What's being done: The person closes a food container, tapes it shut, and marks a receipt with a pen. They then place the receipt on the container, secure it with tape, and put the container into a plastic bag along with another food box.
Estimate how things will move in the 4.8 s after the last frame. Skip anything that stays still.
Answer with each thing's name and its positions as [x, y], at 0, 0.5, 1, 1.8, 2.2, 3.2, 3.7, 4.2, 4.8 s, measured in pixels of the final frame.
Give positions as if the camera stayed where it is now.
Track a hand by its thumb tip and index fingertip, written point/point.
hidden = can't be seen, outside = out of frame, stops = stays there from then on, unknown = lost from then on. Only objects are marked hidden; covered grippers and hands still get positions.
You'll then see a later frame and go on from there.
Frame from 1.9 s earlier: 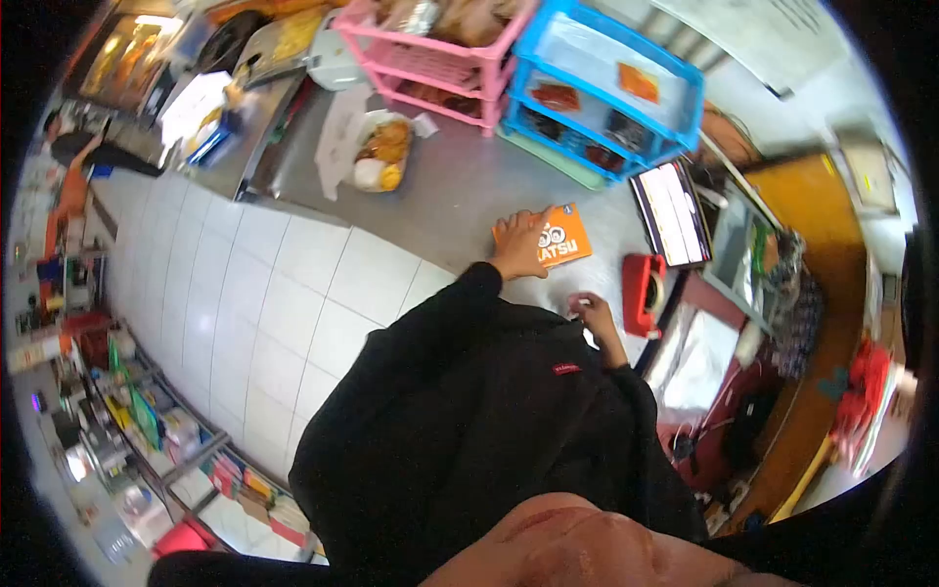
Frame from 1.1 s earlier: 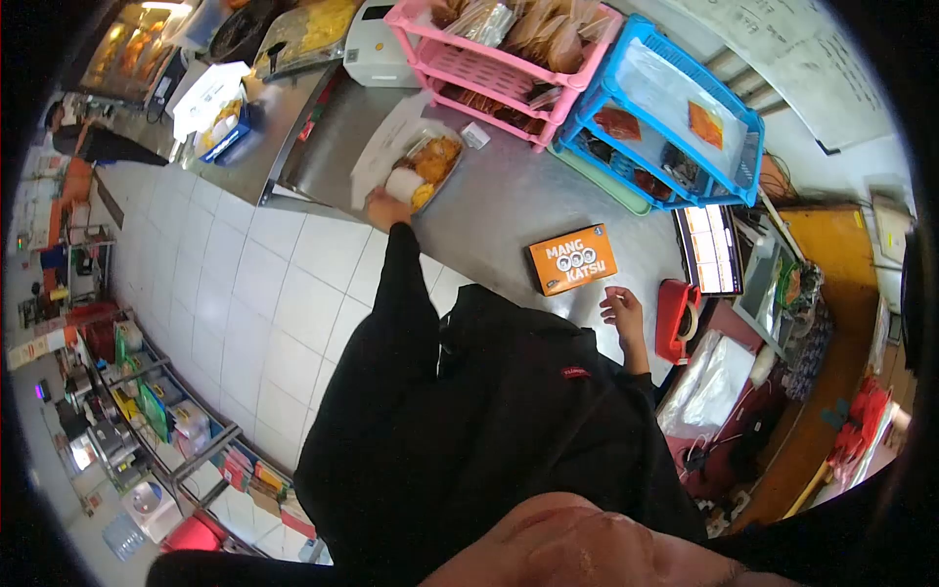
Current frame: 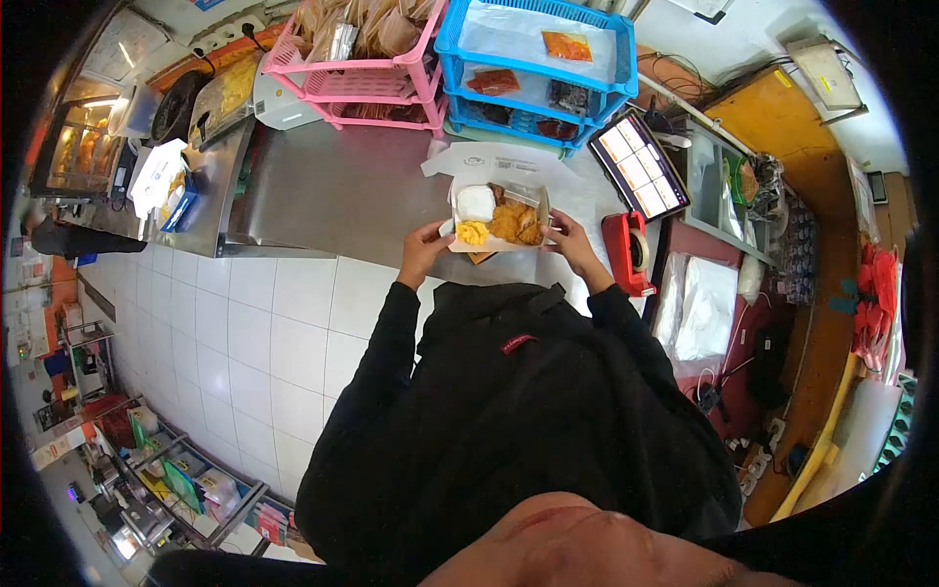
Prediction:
orange Mang Katsu box with chicken and rice: [496, 216] [495, 214] [495, 208] [503, 212] [504, 219] [503, 216] [508, 210] [529, 212] [527, 213]
left hand: [453, 234]/[450, 224] [452, 213]/[448, 210] [438, 179]/[424, 170] [466, 208]/[469, 204] [458, 185]/[460, 199] [481, 243]/[507, 196] [486, 247]/[508, 225] [511, 233]/[532, 179] [507, 237]/[527, 181]
right hand: [543, 227]/[547, 210] [537, 223]/[543, 207] [550, 197]/[577, 176] [538, 211]/[541, 197] [545, 201]/[541, 204] [517, 244]/[524, 185] [519, 247]/[509, 215] [598, 225]/[607, 212] [658, 295]/[657, 304]

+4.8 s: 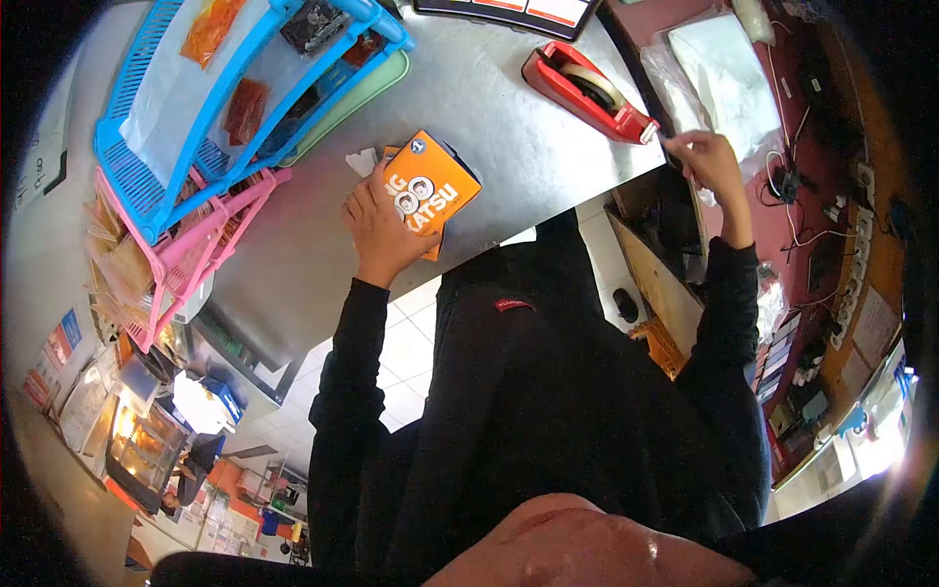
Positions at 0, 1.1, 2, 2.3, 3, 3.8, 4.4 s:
orange Mang Katsu box with chicken and rice: [424, 188] [390, 207] [391, 240] stops
white receipt with pink scribbles: [361, 161] [361, 161] [344, 155] [297, 216] [505, 436] [570, 480] [623, 504]
left hand: [432, 227]/[385, 162] [424, 236]/[349, 197] [348, 165]/[343, 144] [303, 210]/[299, 185] [553, 448]/[475, 414] [577, 493]/[538, 457] [606, 502]/[632, 513]
right hand: [666, 137]/[672, 144] [448, 213]/[493, 225] [605, 126]/[605, 130] [529, 206]/[515, 182] [594, 190]/[549, 121] [667, 140]/[672, 144] [652, 166]/[660, 168]

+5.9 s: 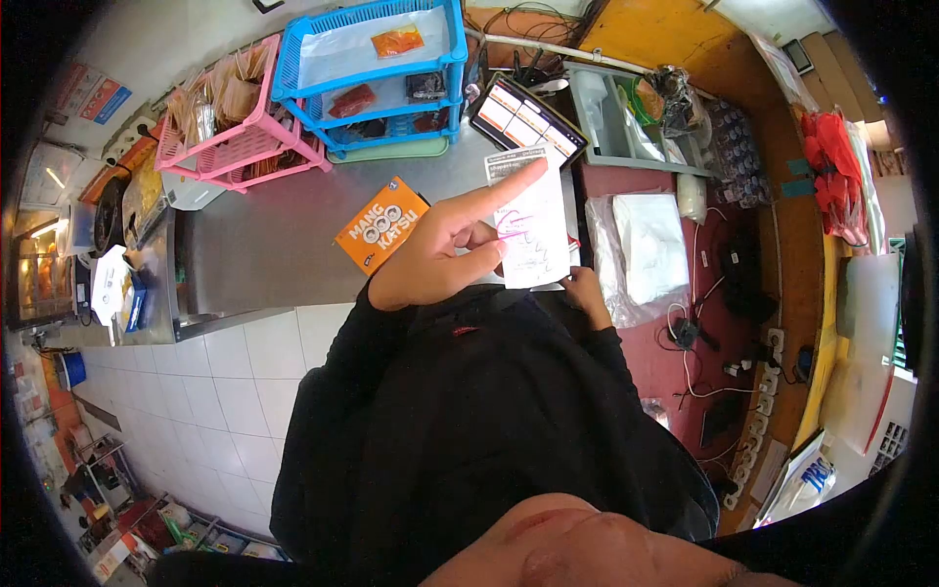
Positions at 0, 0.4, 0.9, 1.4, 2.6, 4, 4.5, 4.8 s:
orange Mang Katsu food box: hidden hidden hidden hidden [405, 246] [450, 215] stops
orange Mang Katsu box with chicken and rice: [383, 226] [383, 226] [383, 226] [387, 225] [379, 226] [483, 206] stops
white receipt with pink scribbles: [528, 216] [536, 214] [408, 184] [389, 222] [389, 218] hidden hidden hidden
black pen: hidden hidden hidden hidden hidden [393, 176] [334, 183] [299, 189]
left hand: [497, 249]/[533, 171] [514, 239]/[546, 166] [429, 224]/[421, 183] [402, 235]/[373, 200] [368, 236]/[349, 237] [149, 310]/[150, 323] [138, 323]/[141, 329] [128, 310]/[125, 317]
right hand: [556, 276]/[561, 280] [555, 273]/[561, 275] [550, 268]/[556, 270] [483, 239]/[490, 240] [505, 181]/[525, 165] [395, 152]/[408, 142] [316, 155]/[325, 143] [289, 153]/[296, 138]

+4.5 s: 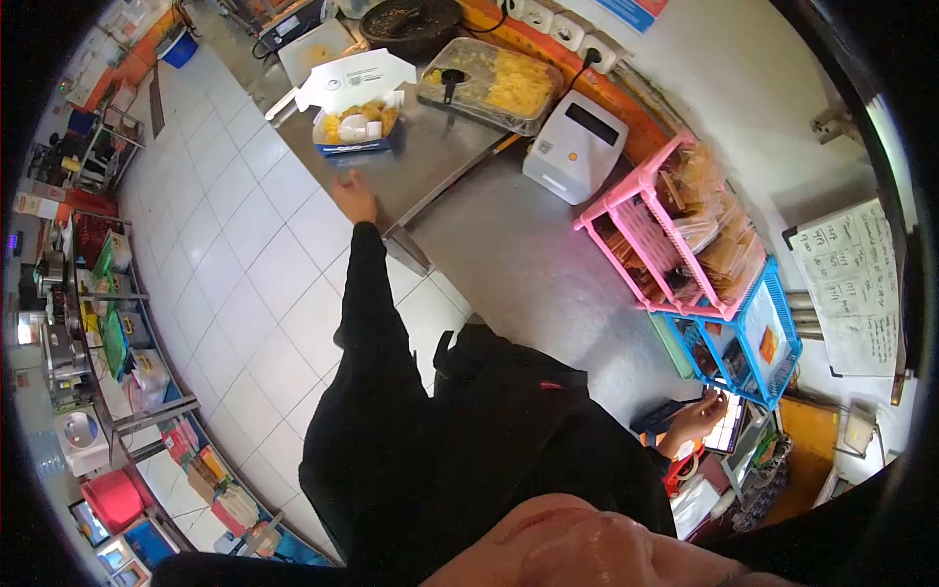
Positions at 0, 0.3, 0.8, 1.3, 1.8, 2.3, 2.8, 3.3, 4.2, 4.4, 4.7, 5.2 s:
open blue and white box with fried food: [357, 128] [361, 129] [371, 131] [449, 204] [597, 363] [615, 371] stops
white receipt with pink highlight: [374, 131] [374, 131] [389, 120] [478, 205] [616, 379] [634, 396] [634, 396] [632, 401] hidden hidden hidden hidden
black pen: [697, 409] [692, 396] [683, 403] [676, 426] [668, 445] [662, 461] hidden hidden hidden hidden hidden hidden
left hand: [355, 171]/[344, 175] [333, 121]/[318, 119] [330, 129]/[325, 140] [405, 212]/[402, 215] [571, 368]/[555, 366] [616, 387]/[622, 375] [653, 399]/[647, 393] [642, 400]/[641, 392] [624, 396]/[629, 388] [624, 402]/[626, 392] [627, 406]/[626, 390] [620, 400]/[622, 388]
right hand: [717, 394]/[723, 392] [719, 383]/[728, 380] [708, 388]/[716, 385] [695, 373]/[698, 369] [694, 423]/[697, 420] [675, 446]/[677, 444] [691, 426]/[691, 422] [685, 439]/[683, 436] stops

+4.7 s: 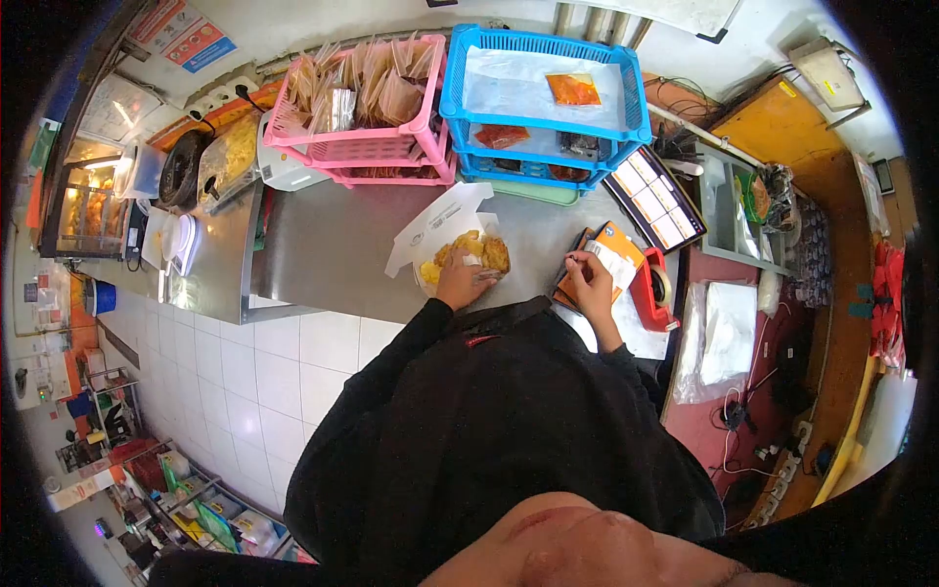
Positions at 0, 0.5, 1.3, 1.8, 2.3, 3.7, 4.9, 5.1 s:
clear packet of green sauce: hidden hidden hidden hidden hidden [488, 266] [507, 232] [478, 269]
left hand: [494, 284]/[486, 270] [488, 283]/[484, 270] [490, 259]/[487, 240] [480, 270]/[472, 262] [471, 285]/[467, 279] [471, 273]/[469, 246] [407, 286]/[408, 280] [429, 277]/[424, 264]
right hand: [569, 260]/[569, 257] [569, 262]/[570, 257] [571, 261]/[571, 257] [581, 274]/[582, 271] [575, 277]/[576, 275] [577, 276]/[578, 274] [523, 223]/[530, 222] [490, 260]/[493, 255]

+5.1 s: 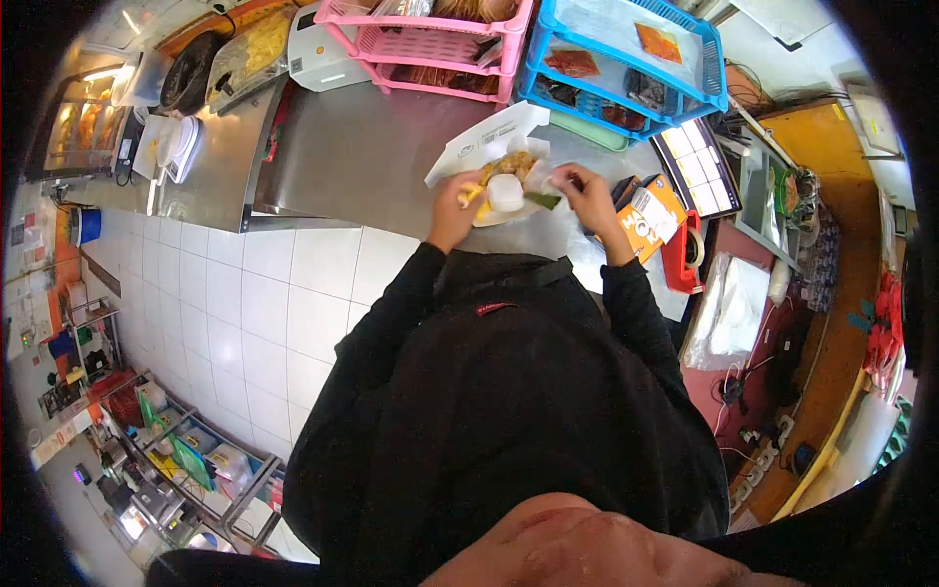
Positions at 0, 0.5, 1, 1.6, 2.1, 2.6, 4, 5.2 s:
white receipt with pink highlight: hidden [468, 181] [530, 160] [583, 150] [632, 162] [642, 192] [615, 202] [645, 205]
black pen: hidden hidden hidden hidden [695, 242] [674, 220] [756, 271] [711, 291]
left hand: [482, 190]/[478, 174] [464, 168]/[463, 168] [523, 154]/[521, 160] [584, 110]/[603, 81] [600, 88]/[670, 81] [655, 224]/[654, 110] [586, 127]/[679, 120] [653, 198]/[682, 122]
right hand: [554, 182]/[556, 178] [539, 175]/[545, 160] [543, 178]/[542, 164] [575, 208]/[564, 224] [732, 200]/[677, 187] [632, 210]/[624, 185] [765, 260]/[749, 239] [699, 264]/[691, 236]

